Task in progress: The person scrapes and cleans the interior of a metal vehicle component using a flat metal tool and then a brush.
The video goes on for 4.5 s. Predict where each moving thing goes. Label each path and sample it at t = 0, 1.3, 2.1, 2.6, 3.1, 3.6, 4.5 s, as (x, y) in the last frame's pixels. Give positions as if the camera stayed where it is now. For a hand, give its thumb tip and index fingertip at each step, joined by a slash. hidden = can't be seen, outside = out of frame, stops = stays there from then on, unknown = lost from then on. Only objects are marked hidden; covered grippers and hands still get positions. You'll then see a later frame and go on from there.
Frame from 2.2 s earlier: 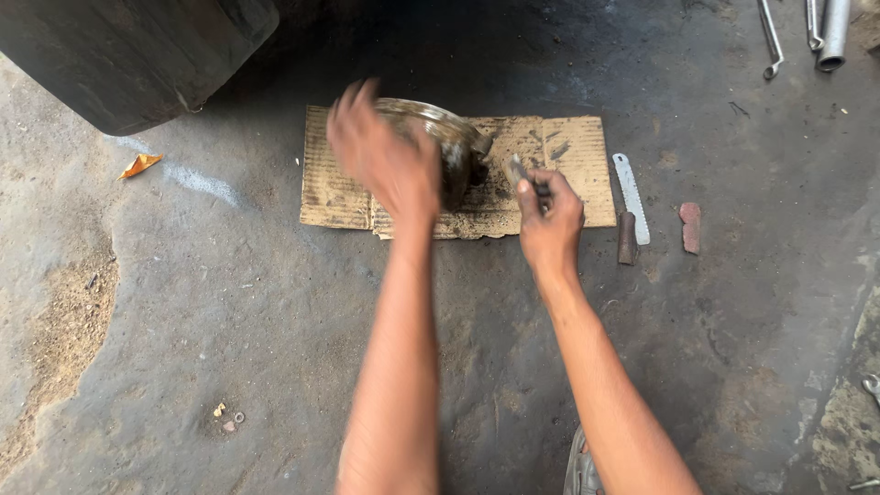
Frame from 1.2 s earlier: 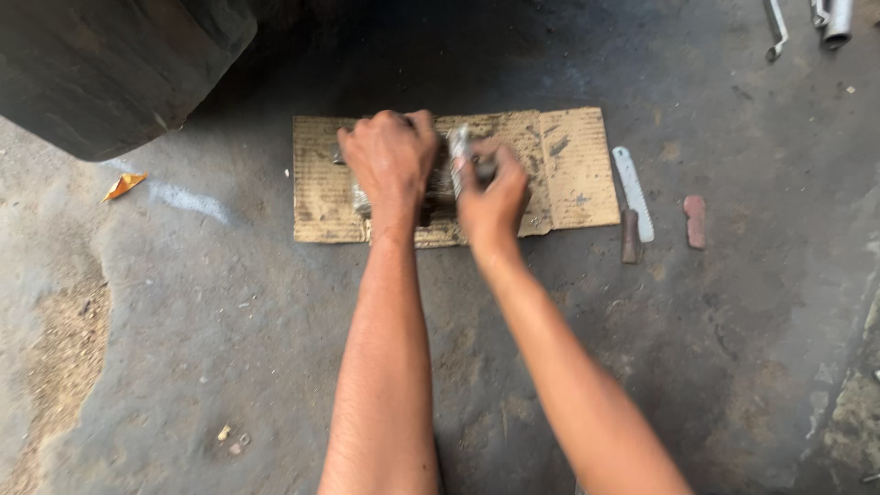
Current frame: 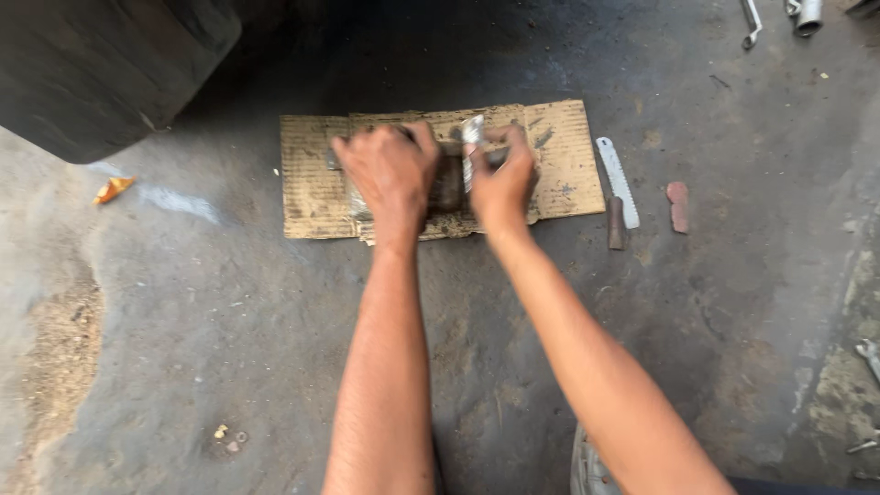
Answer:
grimy metal housing: (424, 177) (433, 178) (432, 179) (432, 177) (424, 170) (447, 195) (433, 212)
small flat metal scraper: (472, 144) (498, 120) (476, 139) (474, 145) (493, 216) (491, 151) (432, 172)
left hand: (408, 120)/(408, 159) (409, 122)/(397, 149) (417, 113)/(398, 142) (408, 116)/(401, 145) (392, 98)/(387, 146) (388, 147)/(401, 198) (378, 163)/(394, 197)
right hand: (470, 144)/(486, 138) (490, 110)/(520, 97) (478, 148)/(490, 142) (475, 155)/(486, 151) (489, 217)/(494, 212) (495, 167)/(501, 139) (441, 168)/(433, 149)

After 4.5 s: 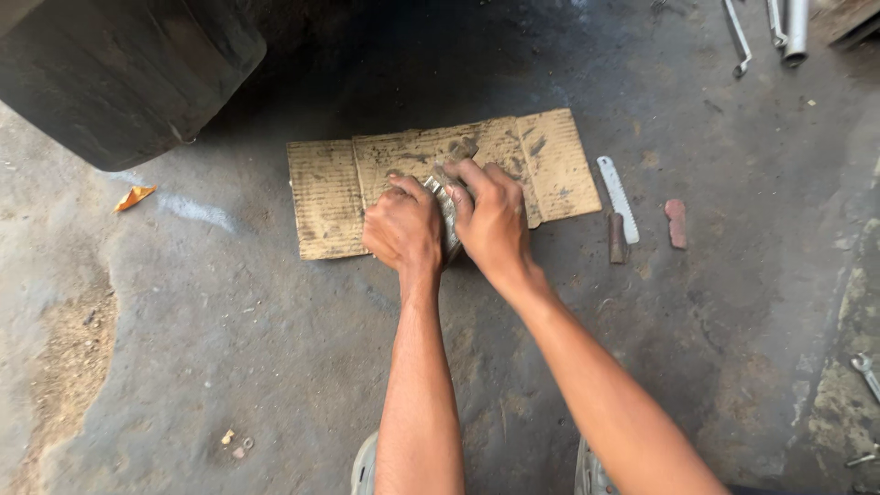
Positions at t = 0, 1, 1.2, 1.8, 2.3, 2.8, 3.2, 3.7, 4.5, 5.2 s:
grimy metal housing: (443, 219) (448, 214) (442, 211) (458, 198) (458, 194) (435, 168) (435, 170) (435, 171) (453, 165) (454, 167)
small flat metal scraper: (445, 180) (447, 157) (447, 162) (484, 179) (479, 156) (470, 140) (462, 127) (462, 135) (477, 157) (488, 161)
left hand: (393, 171)/(405, 204) (400, 174)/(408, 210) (396, 167)/(403, 196) (398, 162)/(402, 192) (403, 172)/(422, 218) (428, 163)/(446, 190) (440, 173)/(469, 209) (443, 176)/(466, 204) (453, 174)/(471, 202) (458, 179)/(472, 216)
right hand: (453, 177)/(447, 159) (449, 166)/(447, 147) (455, 176)/(451, 153) (484, 193)/(480, 172) (476, 164)/(480, 148) (466, 161)/(468, 139) (467, 136)/(466, 125) (466, 140)/(468, 130) (478, 163)/(482, 149) (490, 163)/(496, 148)

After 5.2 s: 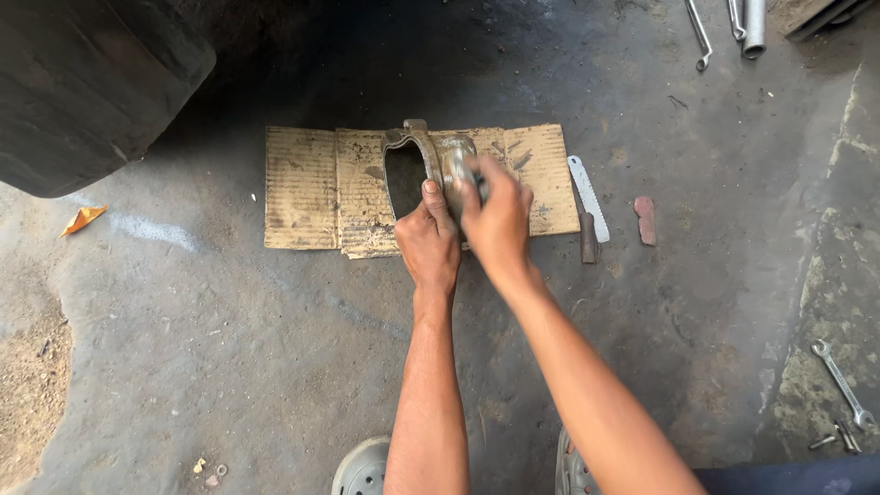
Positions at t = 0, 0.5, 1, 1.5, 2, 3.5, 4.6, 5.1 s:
grimy metal housing: (429, 175) (430, 180) (435, 179) (442, 178) (443, 184) (453, 195) (450, 184) (449, 183)
small flat metal scraper: (462, 168) (463, 141) (460, 157) (478, 135) (479, 152) (503, 166) (485, 172) (490, 146)
left hand: (434, 188)/(450, 223) (438, 186)/(448, 212) (442, 184)/(450, 217) (451, 189)/(459, 215) (449, 190)/(461, 227) (456, 204)/(462, 226) (455, 188)/(463, 211) (452, 186)/(459, 205)
right hand: (465, 170)/(469, 154) (464, 152)/(470, 148) (462, 165)/(466, 151) (476, 145)/(484, 139) (480, 155)/(496, 138) (510, 168)/(514, 155) (485, 167)/(501, 150) (481, 163)/(492, 150)

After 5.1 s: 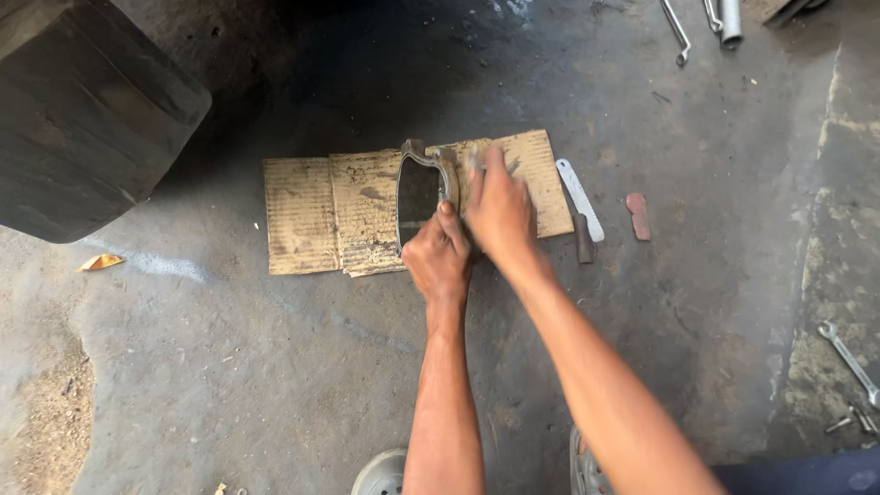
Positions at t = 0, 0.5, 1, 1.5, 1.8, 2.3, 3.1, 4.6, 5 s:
grimy metal housing: (440, 197) (436, 198) (430, 194) (430, 194) (426, 196) (433, 186) (430, 185) (420, 178) (421, 177)
small flat metal scraper: (477, 158) (471, 158) (457, 181) (469, 154) (459, 147) (451, 197) (482, 211) (450, 218) (463, 200)
left hand: (443, 200)/(453, 216) (442, 199)/(452, 223) (431, 201)/(446, 222) (428, 185)/(449, 222) (427, 187)/(445, 218) (418, 183)/(445, 212) (394, 169)/(416, 214) (379, 152)/(407, 201) (383, 151)/(412, 201)
right hand: (470, 175)/(479, 162) (469, 170)/(482, 160) (460, 182)/(471, 166) (463, 172)/(470, 154) (457, 165)/(468, 141) (448, 199)/(454, 170) (483, 226)/(491, 203) (452, 214)/(459, 191) (469, 209)/(468, 194)

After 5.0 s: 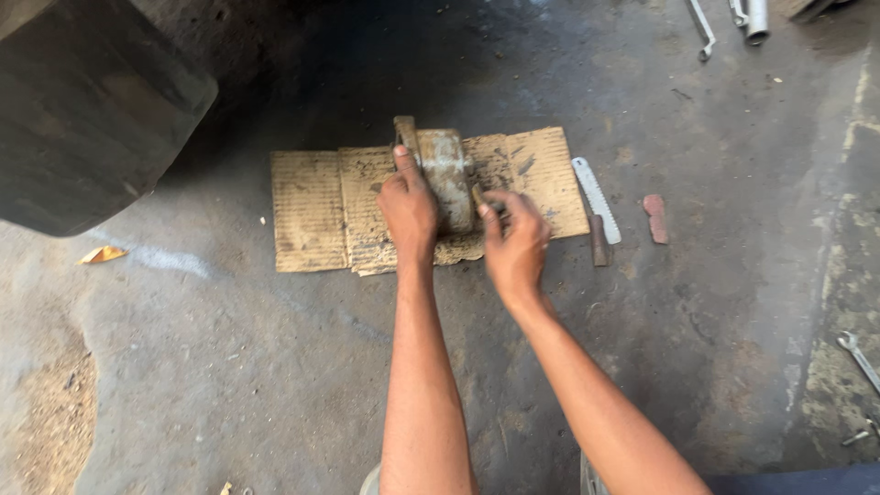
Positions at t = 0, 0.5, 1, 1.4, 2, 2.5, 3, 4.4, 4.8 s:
small flat metal scraper: (480, 201) (465, 167) (464, 191) (460, 192) (466, 156) (468, 166) (463, 138) (465, 152) (469, 178)
right hand: (486, 210)/(485, 194) (458, 185)/(466, 167) (464, 207)/(472, 190) (460, 189)/(460, 180) (468, 158)/(469, 142) (470, 171)/(469, 151) (469, 157)/(471, 141) (468, 172)/(474, 146) (468, 184)/(471, 160)

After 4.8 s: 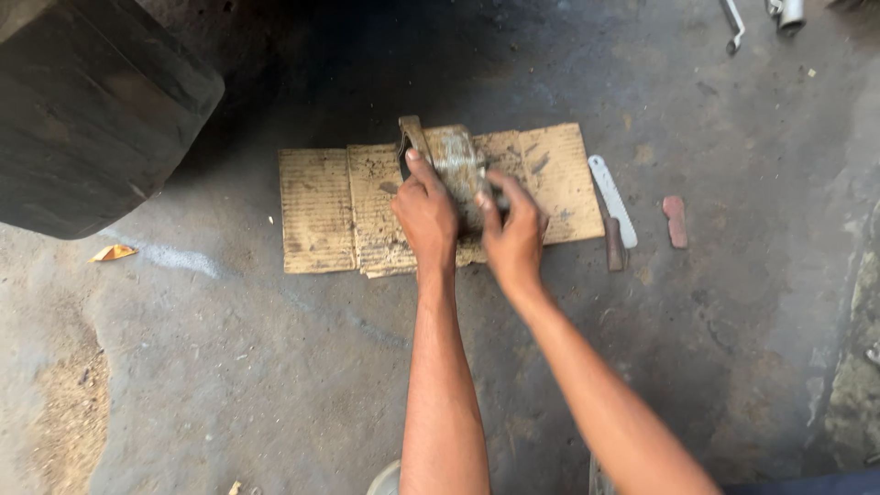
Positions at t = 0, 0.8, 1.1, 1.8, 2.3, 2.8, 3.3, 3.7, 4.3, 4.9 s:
small flat metal scraper: (485, 186) (481, 149) (472, 155) (475, 141) (477, 193) (477, 150) (478, 166) (476, 175) (455, 142) (462, 157)
right hand: (484, 192)/(488, 167) (484, 167)/(485, 139) (478, 173)/(479, 155) (482, 158)/(482, 135) (480, 197)/(480, 175) (480, 167)/(482, 145) (473, 185)/(476, 159) (473, 190)/(475, 166) (459, 164)/(461, 138) (461, 176)/(462, 149)

